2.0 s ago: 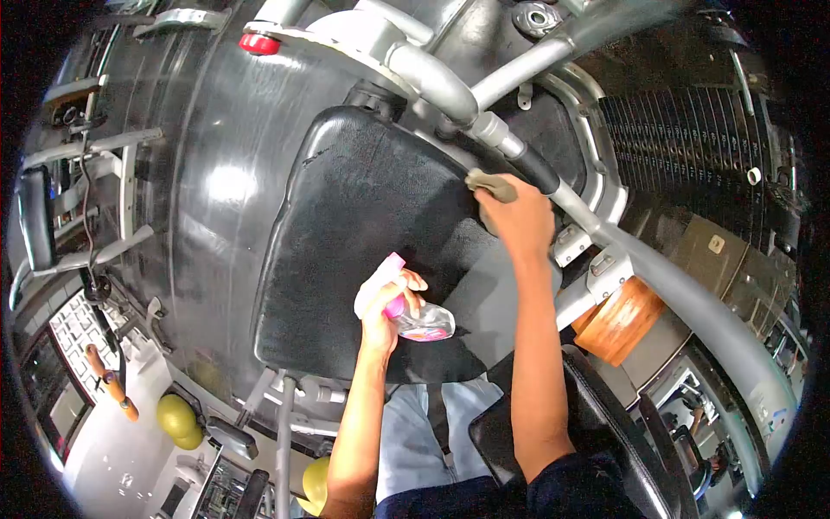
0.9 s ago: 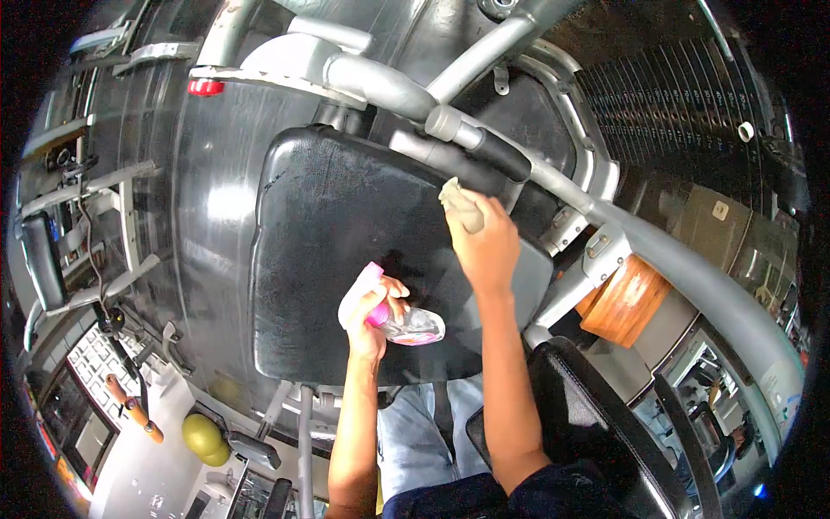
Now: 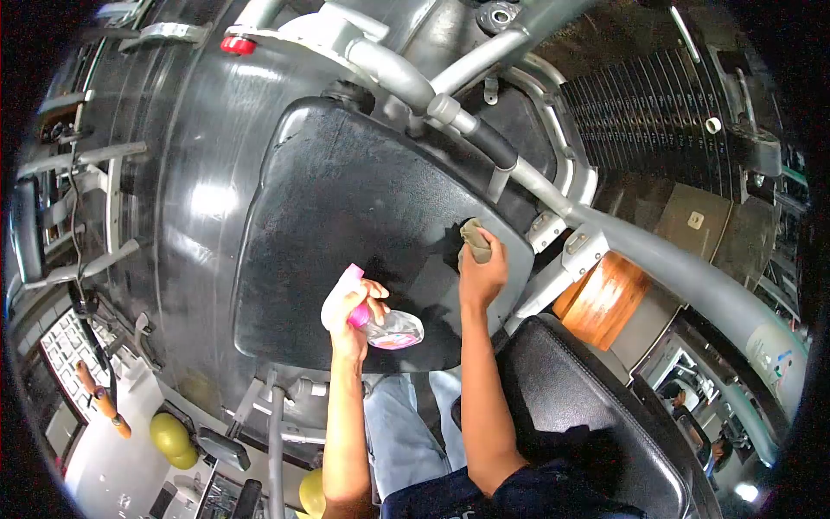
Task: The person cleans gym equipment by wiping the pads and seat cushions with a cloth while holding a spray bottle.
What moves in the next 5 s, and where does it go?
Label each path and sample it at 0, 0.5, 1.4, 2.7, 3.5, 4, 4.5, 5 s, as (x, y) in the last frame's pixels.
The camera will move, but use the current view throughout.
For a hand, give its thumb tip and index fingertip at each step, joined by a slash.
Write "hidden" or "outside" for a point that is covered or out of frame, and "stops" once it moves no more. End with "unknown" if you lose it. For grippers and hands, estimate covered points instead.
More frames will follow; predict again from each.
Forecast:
clear spray bottle with pink nozzle: (377, 320) (367, 359) (354, 396) (344, 405) stops
beige cleaning cloth: (475, 240) (459, 257) (405, 280) (407, 325) (374, 368) (366, 372) (359, 381) (394, 378)
left hand: (355, 289)/(372, 291) (349, 329)/(364, 332) (337, 370)/(351, 372) (334, 386)/(345, 381) (334, 386)/(345, 386) (338, 387)/(345, 373) stops
right hand: (466, 244)/(479, 229) (449, 260)/(459, 244) (399, 283)/(406, 271) (404, 330)/(402, 320) (382, 368)/(373, 363) (377, 376)/(362, 368) (364, 382)/(357, 377) (399, 380)/(390, 375)

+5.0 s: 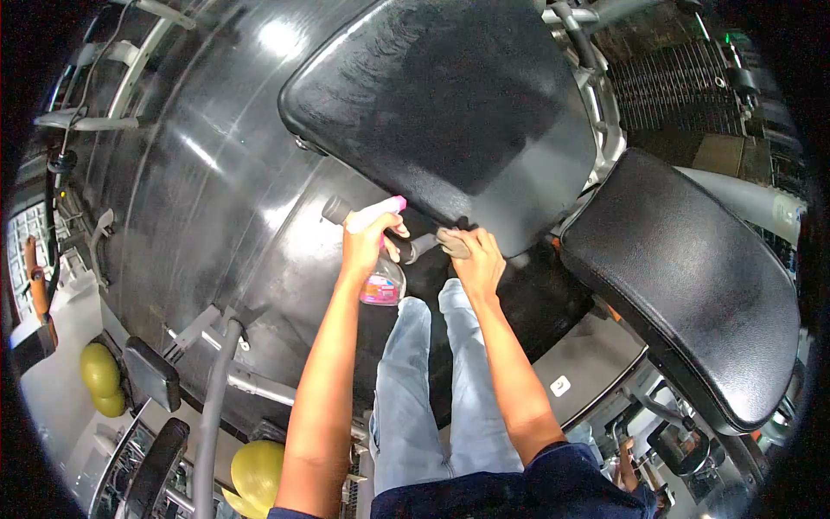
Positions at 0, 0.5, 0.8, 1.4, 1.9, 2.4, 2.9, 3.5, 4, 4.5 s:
clear spray bottle with pink nozzle: (379, 262) (409, 266) (411, 273) stops
beige cleaning cloth: (453, 243) (467, 227) (481, 229) (488, 218) (485, 249) (464, 248) (453, 244) (472, 245) (515, 257) (517, 252)
left hand: (393, 217)/(403, 210) (410, 230)/(410, 216) (420, 243)/(424, 235) (420, 240)/(422, 233) (419, 241)/(423, 233) (421, 242)/(423, 231) (420, 243)/(424, 234) (420, 242)/(422, 232) (418, 241)/(421, 235) (419, 242)/(422, 243)
right hand: (456, 250)/(451, 233) (470, 237)/(468, 218) (477, 236)/(482, 218) (482, 223)/(490, 208) (485, 258)/(483, 237) (470, 255)/(464, 241) (462, 255)/(450, 240) (482, 251)/(470, 236) (507, 259)/(517, 252) (510, 256)/(520, 247)

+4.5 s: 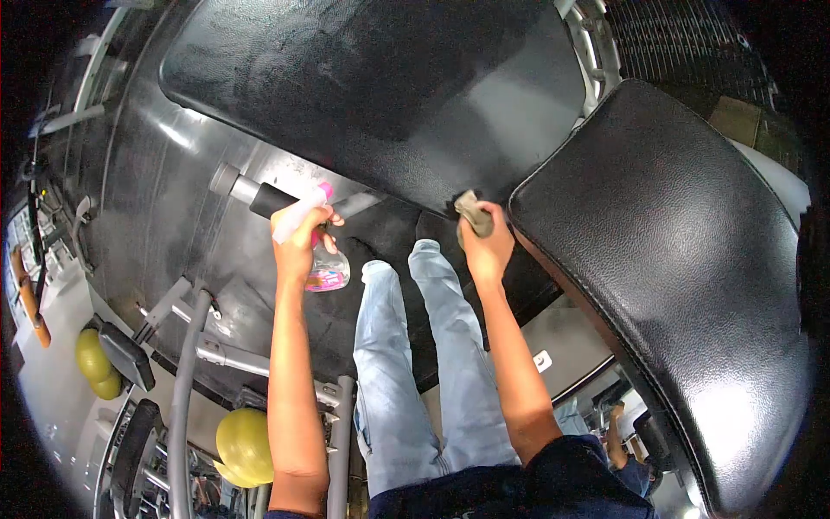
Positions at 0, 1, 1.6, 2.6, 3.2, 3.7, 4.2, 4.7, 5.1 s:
clear spray bottle with pink nozzle: (320, 248) (323, 248) (342, 187) (370, 90) (424, 40) (454, 7) (467, 3) (483, 0) (504, 9)
beige cleaning cloth: (473, 214) (442, 162) (436, 103) (498, 69) (500, 25) (531, 12) outside (568, 37) (580, 77)
left hand: (323, 208)/(333, 208) (320, 209)/(333, 214) (361, 146)/(372, 140) (405, 48)/(408, 61) (467, 8)/(462, 17) outside outside/(499, 3) outside/(505, 5) (532, 7)/(526, 15)
right hand: (465, 219)/(478, 208) (435, 164)/(452, 150) (425, 108)/(448, 95) (487, 69)/(511, 70) (492, 25)/(513, 28) (525, 15)/(543, 19) outside (561, 40)/(576, 42) (571, 72)/(590, 80)

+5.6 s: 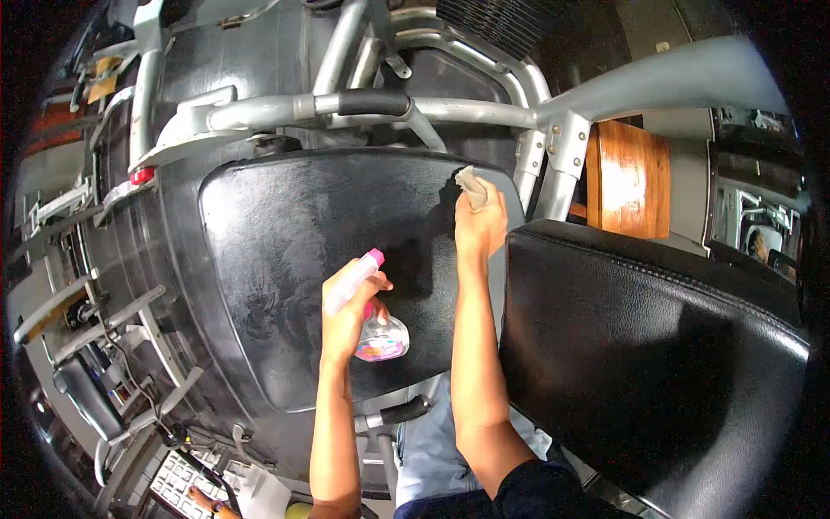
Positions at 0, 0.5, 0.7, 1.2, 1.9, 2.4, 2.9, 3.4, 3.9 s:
clear spray bottle with pink nozzle: (376, 318) (353, 406) (351, 444) (406, 500) (482, 426) (462, 393) (435, 406) (449, 403) (468, 423)
beige cleaning cloth: (471, 188) (385, 287) (403, 352) (450, 432) (536, 296) (534, 260) (493, 253) (487, 278) (488, 286)
left hand: (378, 276)/(382, 279) (337, 368)/(342, 347) (321, 416)/(328, 391) (387, 479)/(395, 475) (485, 379)/(490, 343) (482, 334)/(489, 330) (442, 367)/(443, 377) (459, 380)/(454, 382) (489, 406)/(480, 406)
right hand: (463, 194)/(476, 178) (373, 288)/(378, 262) (387, 341)/(386, 316) (428, 432)/(423, 408) (556, 328)/(528, 269) (561, 279)/(535, 236) (508, 257)/(501, 236) (501, 279)/(484, 266) (501, 290)/(485, 273)

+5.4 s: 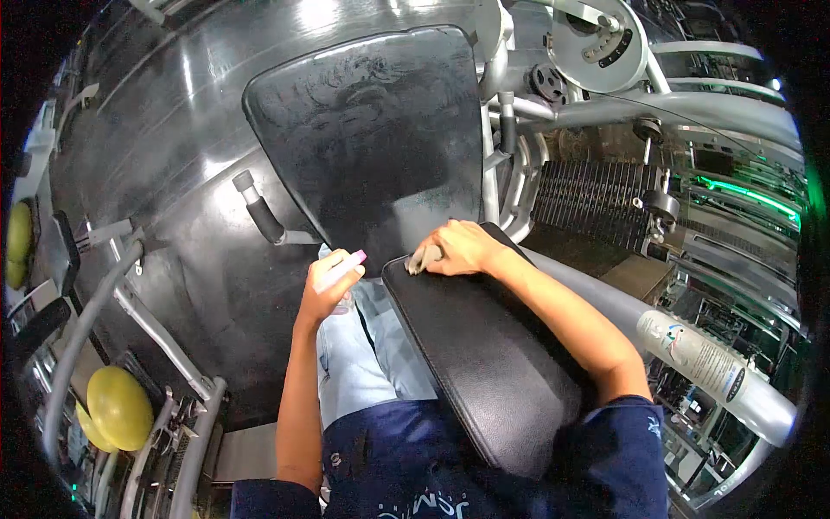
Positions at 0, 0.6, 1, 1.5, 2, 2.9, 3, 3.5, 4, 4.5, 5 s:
clear spray bottle with pink nozzle: (338, 285) (306, 299) (268, 313) (257, 332) (271, 351) (311, 352) (318, 344) (361, 319) (388, 306) (417, 293) (438, 287)
beige cleaning cloth: (421, 259) (393, 263) (403, 250) (415, 277) (448, 301) (407, 286) (426, 302) (441, 284) (459, 274) (478, 259) (502, 250)
left hand: (360, 269)/(359, 269) (325, 279)/(331, 275) (289, 290)/(295, 288) (274, 308)/(280, 310) (295, 333)/(297, 333) (342, 334)/(340, 336) (350, 324)/(349, 326) (403, 300)/(392, 308) (425, 287)/(414, 296) (457, 279)/(442, 287) (485, 276)/(468, 285)
right hand: (435, 270)/(424, 259) (400, 273)/(396, 259) (372, 283)/(375, 278) (379, 288)/(383, 291) (395, 297)/(397, 295) (416, 298)/(409, 279) (440, 317)/(428, 295) (454, 295)/(440, 278) (468, 277)/(457, 264) (488, 267)/(476, 254) (510, 263)/(498, 251)

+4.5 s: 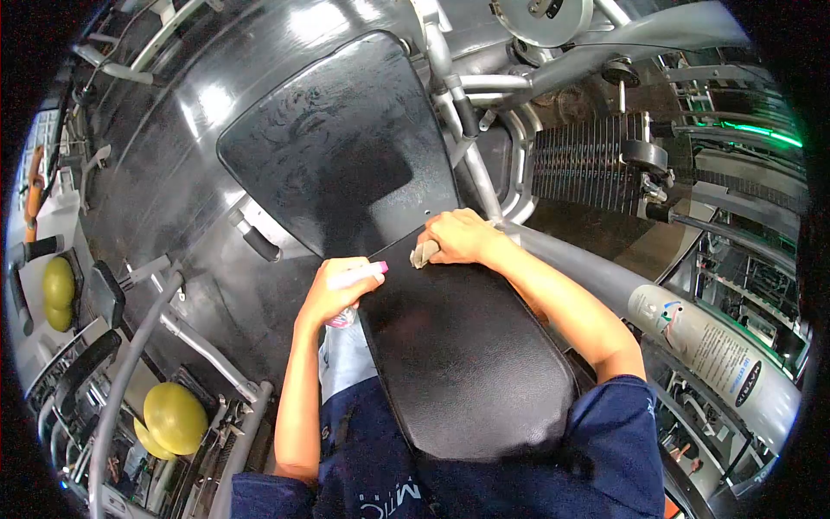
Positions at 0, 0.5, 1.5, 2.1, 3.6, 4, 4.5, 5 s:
clear spray bottle with pink nozzle: (346, 295) (354, 288) (394, 258) (400, 258) (364, 295) (344, 319) (335, 345) (324, 346)
beige cleaning cloth: (423, 253) (446, 241) (492, 244) (500, 251) (479, 308) (448, 289) (440, 285) (441, 298)
left hand: (381, 278)/(373, 286) (402, 272)/(390, 283) (440, 259)/(429, 263) (439, 259)/(430, 264) (420, 294)/(403, 301) (398, 316)/(378, 321) (385, 346)/(378, 345) (374, 347)/(360, 346)
right hand: (433, 260)/(422, 249) (455, 252)/(443, 242) (491, 258)/(478, 248) (492, 262)/(484, 251) (493, 320)/(473, 306) (461, 301)/(445, 284) (448, 301)/(441, 276) (450, 315)/(440, 291)

